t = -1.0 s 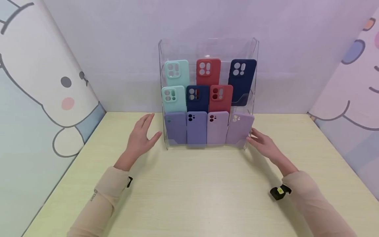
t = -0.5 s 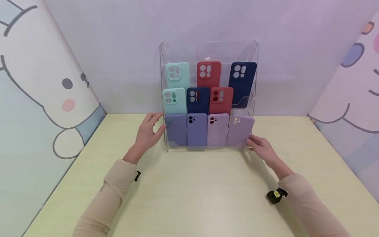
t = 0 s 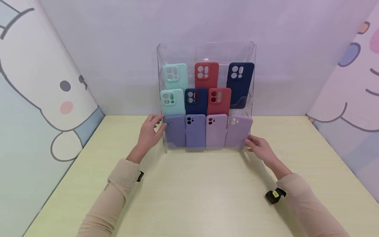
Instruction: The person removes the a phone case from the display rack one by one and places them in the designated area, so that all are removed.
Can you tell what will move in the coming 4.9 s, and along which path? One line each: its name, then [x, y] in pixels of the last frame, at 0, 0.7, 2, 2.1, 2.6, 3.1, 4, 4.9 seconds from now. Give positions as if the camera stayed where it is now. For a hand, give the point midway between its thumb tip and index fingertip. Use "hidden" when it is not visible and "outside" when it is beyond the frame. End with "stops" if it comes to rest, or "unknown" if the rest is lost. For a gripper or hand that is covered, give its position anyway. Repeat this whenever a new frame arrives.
blue-purple phone case: [175, 131] [175, 131] [165, 125] [163, 126] [156, 136] [146, 145] [137, 167] [137, 181]
left hand: [164, 120] [163, 122] [148, 116] [147, 118] [140, 127] [128, 136] [121, 155] [126, 163]

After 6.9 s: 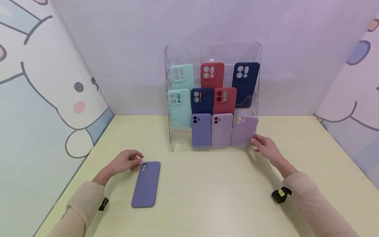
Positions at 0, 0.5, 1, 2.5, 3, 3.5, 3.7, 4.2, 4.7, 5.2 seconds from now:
left hand: [140, 162] [143, 152] [149, 145] [178, 126] [185, 118] [191, 115] [193, 116] [194, 118] [193, 117] [191, 114]

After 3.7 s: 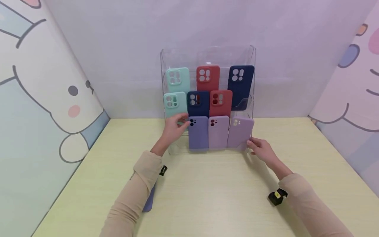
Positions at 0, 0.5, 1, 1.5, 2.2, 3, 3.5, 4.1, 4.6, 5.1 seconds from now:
blue-purple phone case: [198, 132] [198, 133] [198, 133] [196, 129] [193, 128] [187, 135] [183, 144] [175, 154] [170, 162] [168, 168]
left hand: [189, 119] [191, 120] [190, 120] [188, 116] [184, 114] [178, 122] [174, 130] [165, 141] [161, 148] [158, 151]

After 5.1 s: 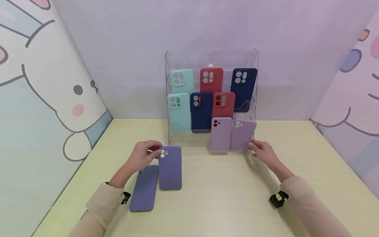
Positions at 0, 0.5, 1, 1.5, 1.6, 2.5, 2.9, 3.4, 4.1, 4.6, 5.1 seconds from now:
blue-purple phone case: [171, 168] [169, 177] [167, 182] [166, 183] [166, 184] [170, 187] stops
left hand: [161, 151] [162, 157] [161, 162] [161, 164] [161, 165] [160, 163] [161, 161] [167, 156] [173, 143] [182, 135] [190, 130]

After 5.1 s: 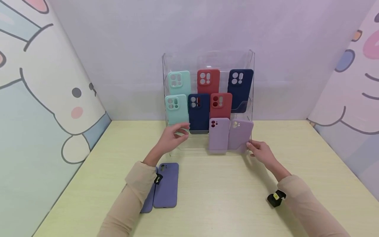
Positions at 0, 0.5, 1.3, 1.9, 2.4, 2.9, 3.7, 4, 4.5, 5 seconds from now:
left hand: [188, 131] [195, 127] [204, 124] [211, 124] [214, 123] [215, 125] [213, 123] [212, 122] [209, 122] [206, 126]

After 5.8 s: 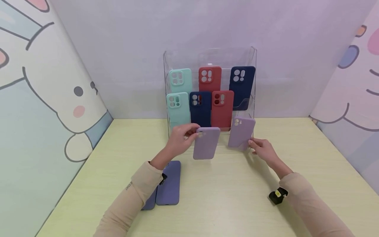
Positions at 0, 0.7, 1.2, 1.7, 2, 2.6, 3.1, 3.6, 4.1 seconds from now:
light lilac phone case: [207, 143] [203, 149] [200, 154] [198, 161] [197, 166] [196, 175] [194, 177] stops
left hand: [200, 132] [196, 140] [192, 144] [191, 151] [189, 154] [189, 159] [187, 159] [186, 160] [183, 159]

